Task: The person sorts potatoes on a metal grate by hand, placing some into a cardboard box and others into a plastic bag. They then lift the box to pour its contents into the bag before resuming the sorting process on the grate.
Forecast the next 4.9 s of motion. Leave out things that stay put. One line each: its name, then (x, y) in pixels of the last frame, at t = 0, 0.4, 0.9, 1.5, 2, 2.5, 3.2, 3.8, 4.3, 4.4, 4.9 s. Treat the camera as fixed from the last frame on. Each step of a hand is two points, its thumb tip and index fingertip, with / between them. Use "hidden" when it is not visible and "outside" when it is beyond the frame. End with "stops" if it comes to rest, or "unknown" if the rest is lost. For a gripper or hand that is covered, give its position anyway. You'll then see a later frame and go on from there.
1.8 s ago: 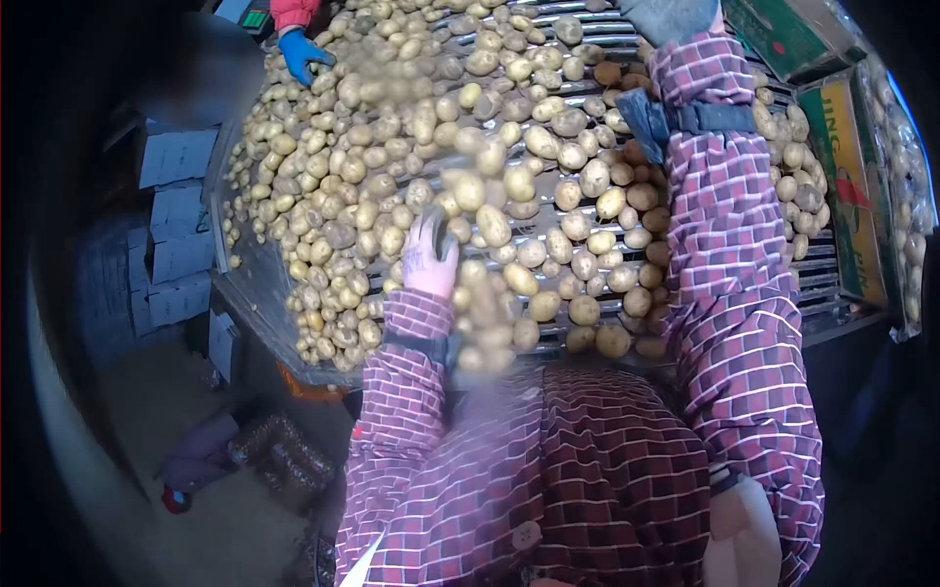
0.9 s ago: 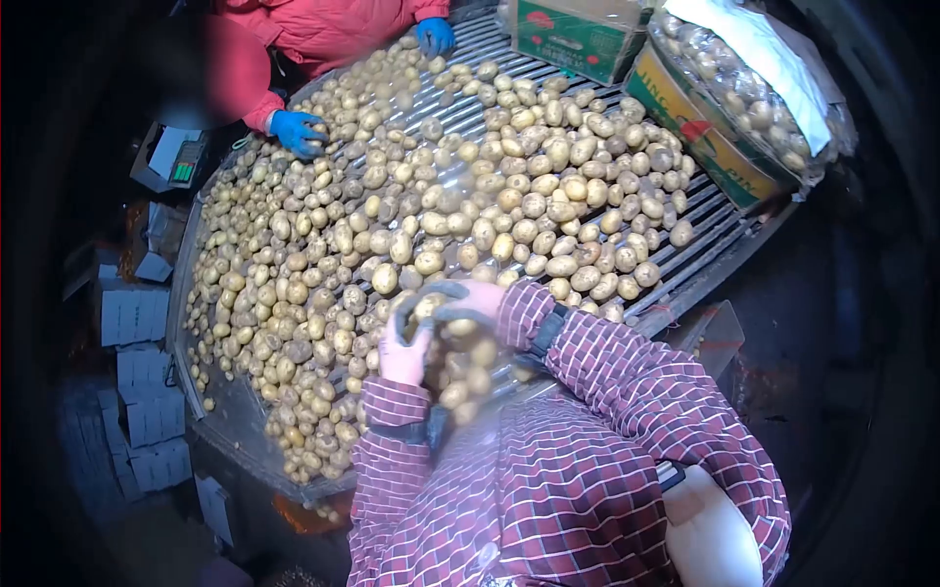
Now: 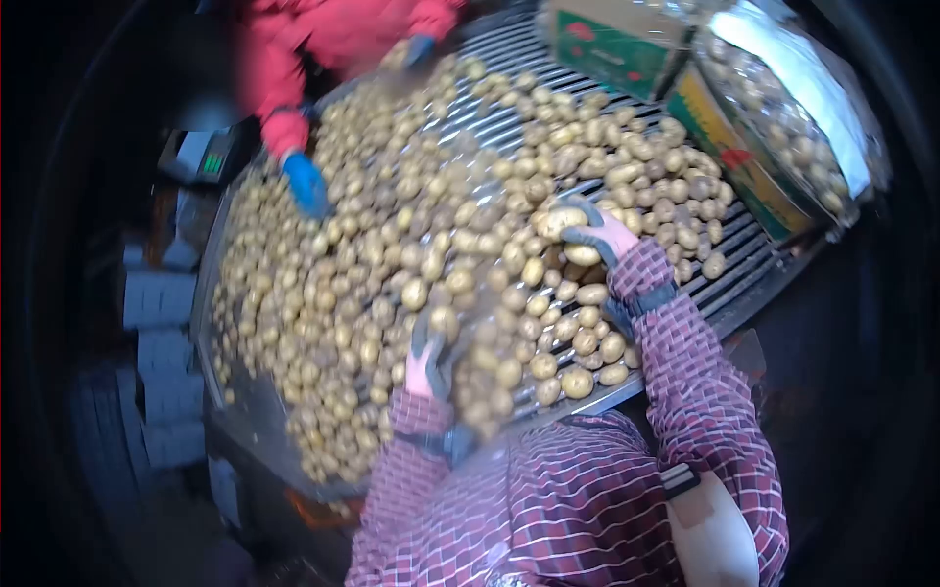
handful of yellow potatoes: (567, 232) (388, 365) (325, 512) (322, 518) hidden hidden hidden hidden hidden hidden hidden
left hand: (440, 334)/(437, 308) (373, 375)/(392, 358) (308, 526)/(316, 498) (316, 529)/(328, 527) (310, 385)/(278, 357) (306, 379)/(291, 346) (272, 290)/(250, 273) (339, 367)/(313, 331) (269, 307)/(264, 294) (284, 300)/(280, 279) (250, 292)/(237, 283)
right hand: (561, 234)/(554, 208) (406, 370)/(397, 336) (352, 478)/(337, 458) (375, 443)/(365, 425) (371, 406)/(360, 385) (324, 366)/(307, 352) (318, 310)/(309, 294) (356, 335)/(343, 312) (387, 336)/(387, 311) (382, 336)/(382, 312) (378, 334)/(377, 311)

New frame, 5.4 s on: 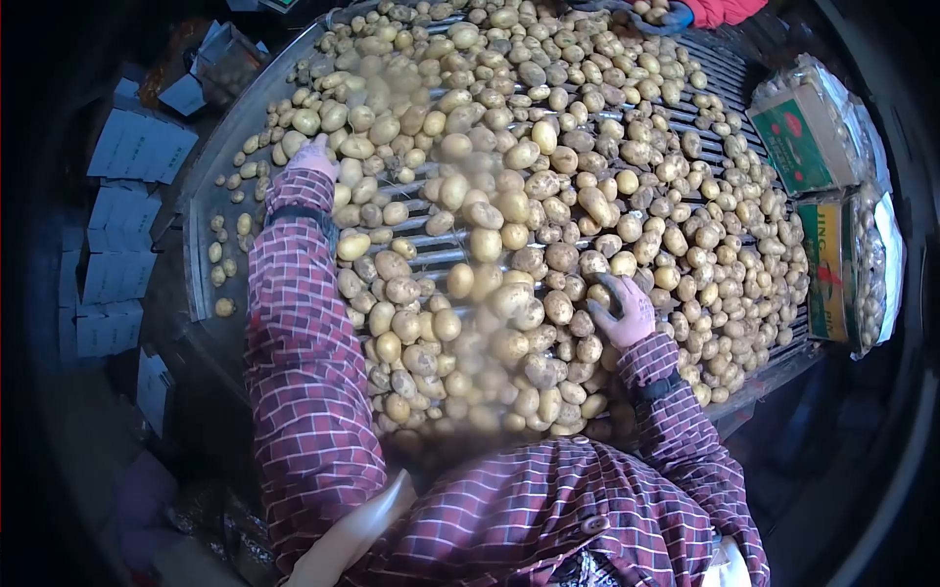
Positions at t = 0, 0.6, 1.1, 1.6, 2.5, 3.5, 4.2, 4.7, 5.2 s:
handful of yellow-brown potatoes: hidden hidden (645, 384) (642, 392) (510, 218) (685, 428) (755, 443) hidden hidden
left hand: (334, 166)/(323, 142) (436, 342)/(397, 306) (497, 408)/(479, 381) (569, 333)/(550, 298) (390, 253)/(370, 228) (552, 314)/(527, 287) (753, 453)/(766, 435) (659, 424)/(664, 406) (510, 460)/(472, 422)
right hand: (590, 306)/(601, 276) (490, 355)/(484, 331) (629, 394)/(634, 359) (664, 382)/(638, 356) (502, 245)/(510, 200) (706, 406)/(671, 397) (763, 455)/(760, 435) (795, 356)/(793, 343) (538, 423)/(522, 407)

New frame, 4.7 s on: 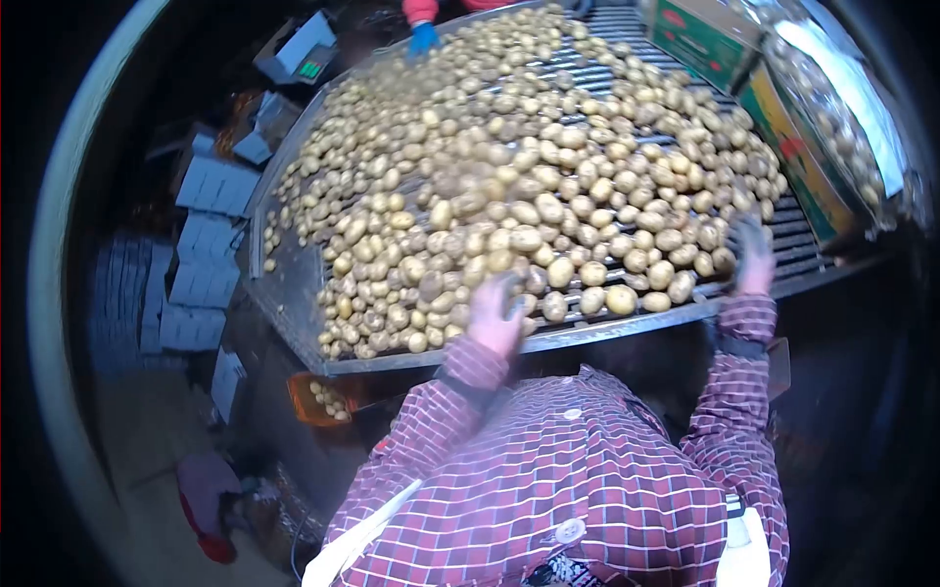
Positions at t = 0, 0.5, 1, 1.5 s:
left hand: (523, 302)/(514, 275) (412, 351)/(378, 306) (436, 275)/(422, 227) (438, 279)/(421, 224)
right hand: (743, 228)/(739, 217) (430, 313)/(412, 295) (426, 192)/(416, 181) (444, 174)/(454, 156)

